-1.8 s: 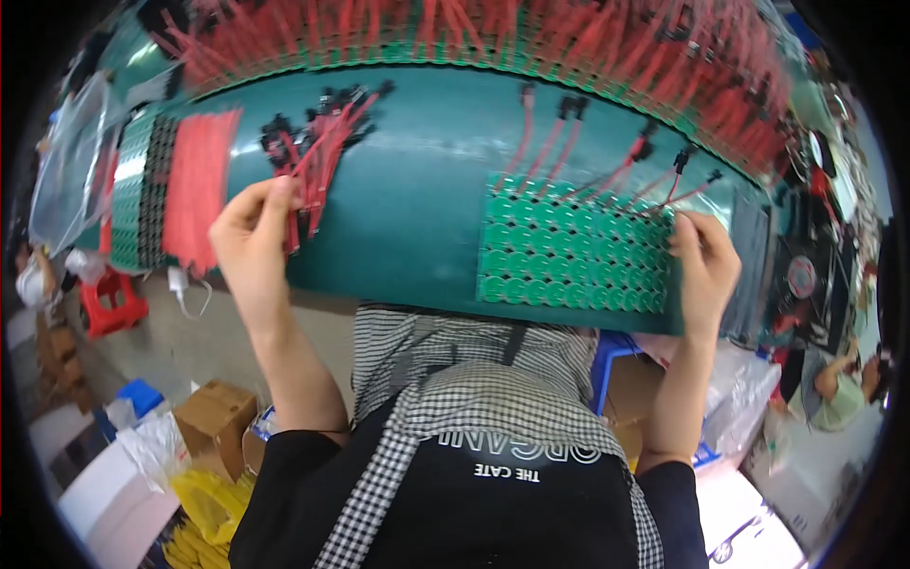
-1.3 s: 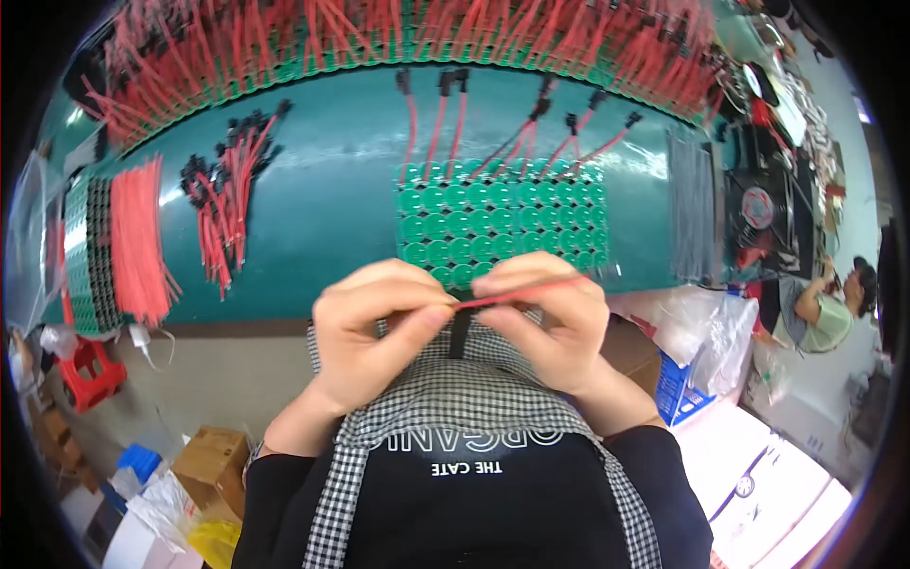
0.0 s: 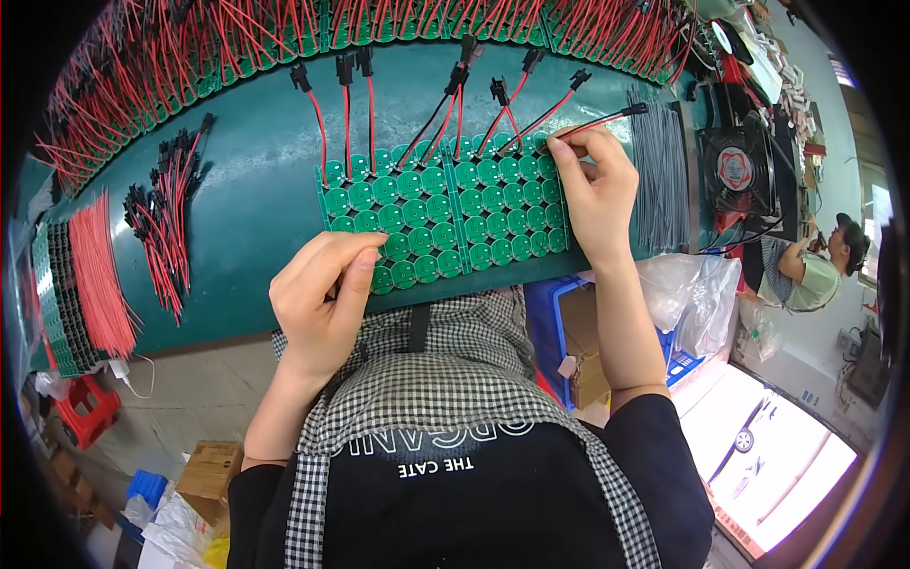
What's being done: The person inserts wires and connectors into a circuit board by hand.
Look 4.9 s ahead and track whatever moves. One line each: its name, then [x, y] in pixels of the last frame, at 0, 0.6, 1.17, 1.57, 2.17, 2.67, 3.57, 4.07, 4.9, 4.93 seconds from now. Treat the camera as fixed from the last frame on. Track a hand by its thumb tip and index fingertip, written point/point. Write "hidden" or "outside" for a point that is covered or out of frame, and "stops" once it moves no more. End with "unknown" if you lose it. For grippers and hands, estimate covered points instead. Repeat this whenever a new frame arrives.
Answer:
green circuit board panel: [446, 216] [446, 216] [446, 216] [446, 216] [446, 216] [446, 216] [420, 202] [423, 217] stops
red-black lead with black connector: [597, 121] [596, 128] [578, 112] [582, 108] [582, 108] [585, 111] [575, 126] stops
red-black lead with black connector: [546, 114] [546, 114] [546, 114] [546, 114] [565, 119] [541, 114] stops
left hand: [371, 248]/[374, 236] [369, 248]/[372, 236] [372, 245]/[374, 235] [373, 245]/[375, 235] [376, 246]/[378, 236] [382, 248]/[379, 237] [348, 280]/[356, 247] [103, 272]/[89, 289] [81, 257]/[80, 248] [80, 261]/[79, 248]
right hand: [552, 143]/[559, 142] [550, 146]/[557, 145] [561, 147]/[562, 128] [523, 148]/[540, 130] [539, 133]/[539, 139] [568, 133]/[568, 135] [531, 229]/[540, 215] [664, 170]/[679, 185] [695, 177]/[706, 191] [694, 175]/[705, 189]

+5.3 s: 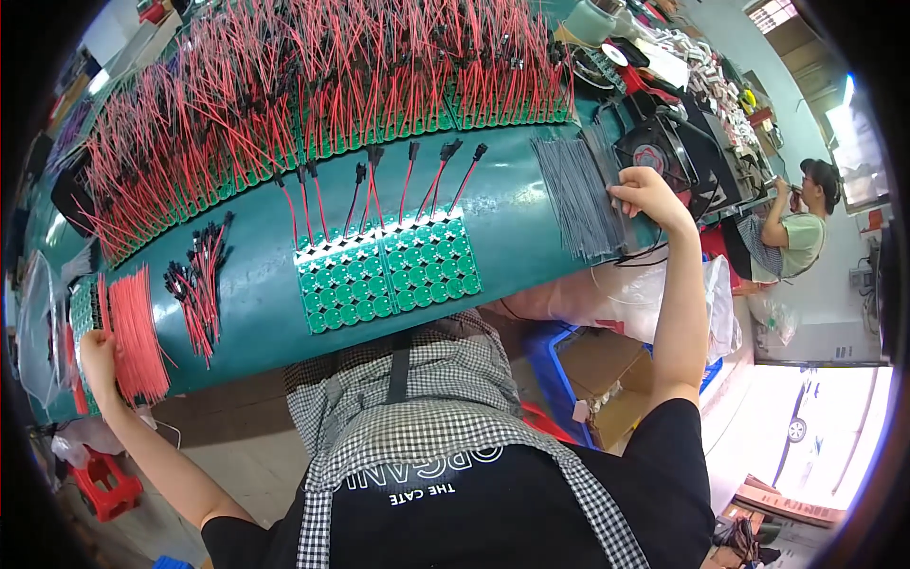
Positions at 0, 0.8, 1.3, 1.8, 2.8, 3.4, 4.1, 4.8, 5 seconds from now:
bunch of red wires: [104, 306] [59, 312] [109, 312] [101, 306] [210, 294] [253, 243] [289, 236] [327, 210] [334, 207]
bunch of black wires: [609, 178] [608, 167] [613, 152] [612, 179] [597, 214] [452, 212] [408, 215] [408, 209] [400, 201]
left hand: [106, 334]/[106, 332] [79, 334]/[77, 325] [120, 329]/[122, 330] [113, 321]/[117, 323] [256, 285]/[252, 276] [306, 266]/[299, 259] [313, 260]/[306, 251] stops
right hand: [612, 190]/[622, 197] [613, 153]/[616, 163] [604, 172]/[600, 174] [600, 187]/[594, 182] [553, 220]/[552, 212] [385, 256]/[387, 246] [345, 250]/[346, 241] stops

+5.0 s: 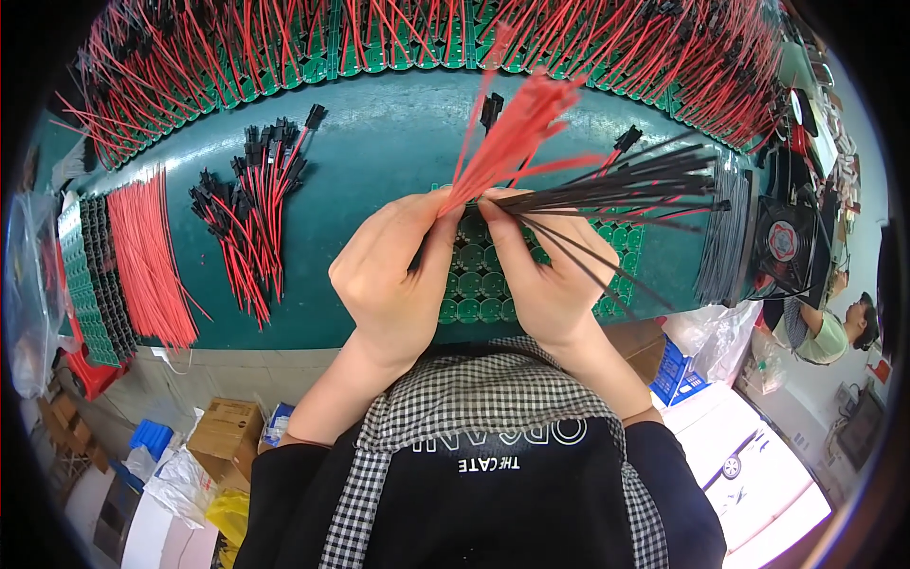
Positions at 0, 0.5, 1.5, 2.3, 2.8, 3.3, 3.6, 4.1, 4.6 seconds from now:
bunch of red wires: [500, 149] [377, 157] [503, 149] [430, 130] [510, 155] [537, 154] [530, 151] [529, 147] [487, 119]
bunch of black wires: [600, 192] [620, 209] [596, 181] [623, 178] [616, 172] [609, 155] [605, 152] [599, 147] [573, 125]
left hand: [447, 211]/[446, 194] [438, 217]/[435, 196] [468, 216]/[463, 200] [485, 215]/[478, 198] [488, 215]/[478, 204] [488, 214]/[484, 198] [489, 212]/[484, 197] [488, 210]/[483, 194] [485, 211]/[480, 188]
right hand: [493, 212]/[501, 200] [503, 213]/[519, 207] [514, 210]/[524, 196] [535, 211]/[548, 203] [532, 206]/[543, 198] [530, 205]/[542, 192] unknown

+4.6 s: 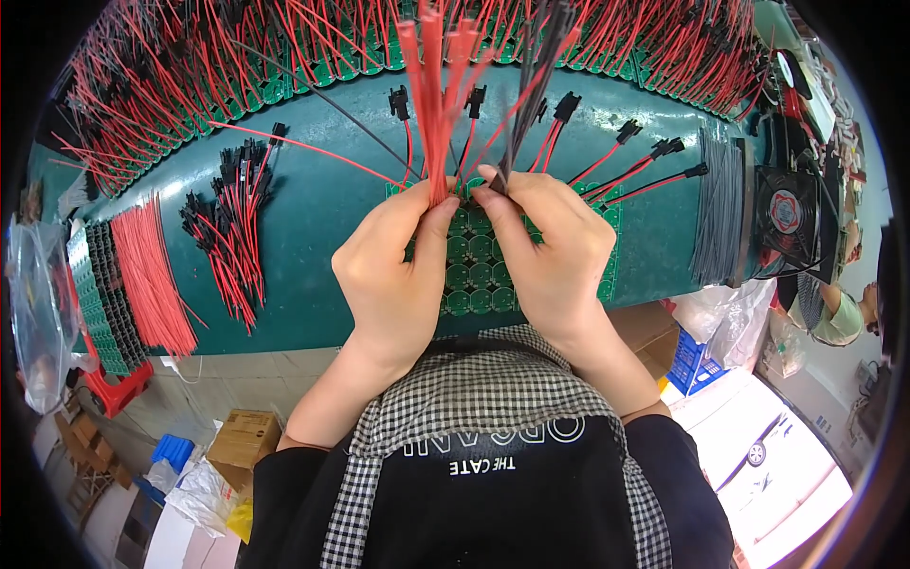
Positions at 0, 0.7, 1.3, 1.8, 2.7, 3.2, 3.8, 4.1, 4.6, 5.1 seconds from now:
bunch of red wires: [437, 114] [370, 115] [321, 209] [231, 159] [374, 29] [286, 166] [355, 161] [363, 153] [376, 138] [352, 167]
bunch of black wires: [526, 107] [511, 93] [616, 176] [593, 199] [566, 181] [623, 171] outside outside [571, 114] [604, 183]
left hand: [445, 204]/[437, 182] [448, 195]/[443, 178] [427, 236]/[428, 221] [283, 177]/[294, 150] [430, 53]/[437, 25] [388, 223]/[393, 209] [426, 226]/[430, 213] [425, 221]/[430, 205] [437, 208]/[440, 189] [439, 218]/[439, 199]
right hand: [487, 197]/[497, 185] [506, 177]/[510, 159] [524, 229]/[521, 214] [540, 246]/[536, 240] [508, 245]/[508, 234] [550, 202]/[551, 197] outside outside unknown

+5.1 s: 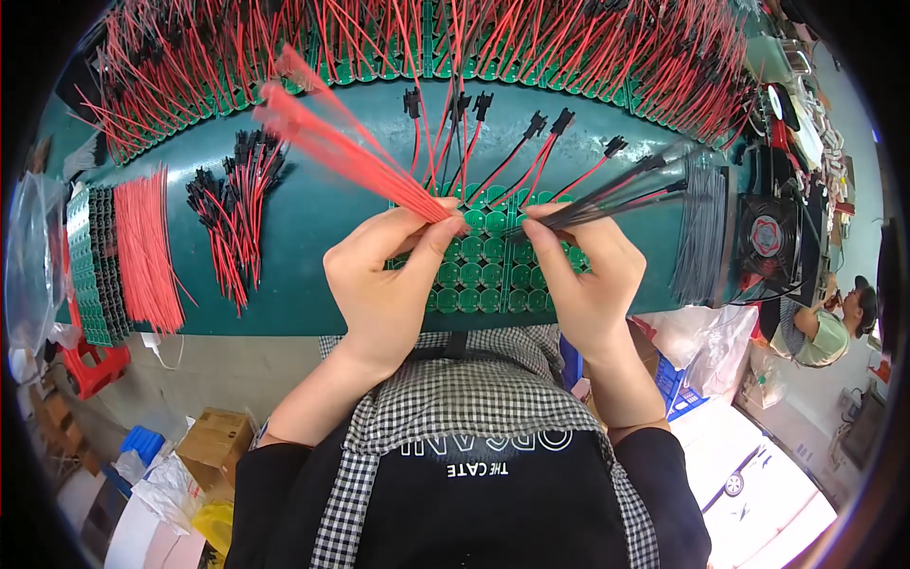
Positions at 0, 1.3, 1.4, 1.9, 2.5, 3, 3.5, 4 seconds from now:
bunch of red wires: [367, 164] [449, 141] [506, 144] [419, 126] [473, 155] [485, 160] [533, 159] [549, 147]
bunch of black wires: [597, 199] [598, 188] [586, 185] [618, 189] [602, 185] [602, 186] [597, 171] [567, 155]
left hand: [444, 220]/[445, 203] [466, 213]/[459, 196] [469, 211]/[465, 189] [471, 212]/[467, 194] [479, 212]/[471, 201] [480, 214]/[474, 201] [484, 214]/[481, 199] [487, 209]/[496, 177]
right hand: [530, 227]/[535, 219] [511, 205]/[520, 194] [511, 206]/[517, 189] [526, 210]/[538, 204] [527, 207]/[540, 208] [525, 204]/[539, 203] [526, 202]/[539, 197] [522, 205]/[528, 185]

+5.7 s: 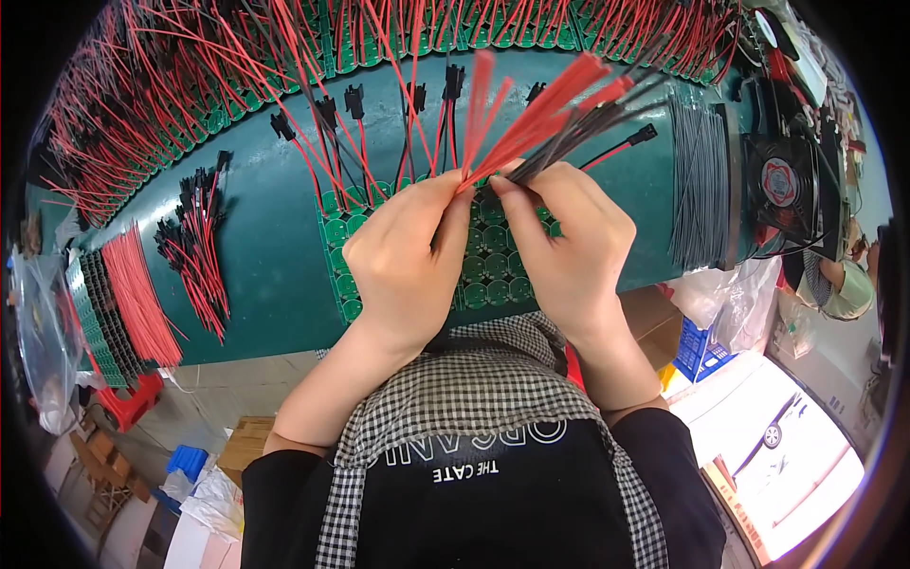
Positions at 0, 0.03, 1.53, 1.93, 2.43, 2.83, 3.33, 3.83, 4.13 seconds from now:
bunch of red wires: [515, 131] [524, 131] [466, 130] [493, 203] [518, 131] [523, 126] [443, 125] [474, 120] [475, 119]
bunch of black wires: [569, 139] [572, 138] [607, 153] [606, 147] [566, 130] [563, 126] [559, 122] [547, 116] [529, 107]
left hand: [463, 192]/[455, 176] [463, 192]/[455, 177] [472, 194]/[466, 174] [476, 197]/[469, 177] [473, 194]/[470, 172] [474, 191]/[474, 163] [464, 191]/[458, 171] [469, 194]/[461, 175] [474, 194]/[466, 176]
right hand: [505, 184]/[516, 175] [505, 184]/[515, 174] [530, 183]/[542, 174] [537, 182]/[548, 173] [525, 185]/[536, 171] unknown

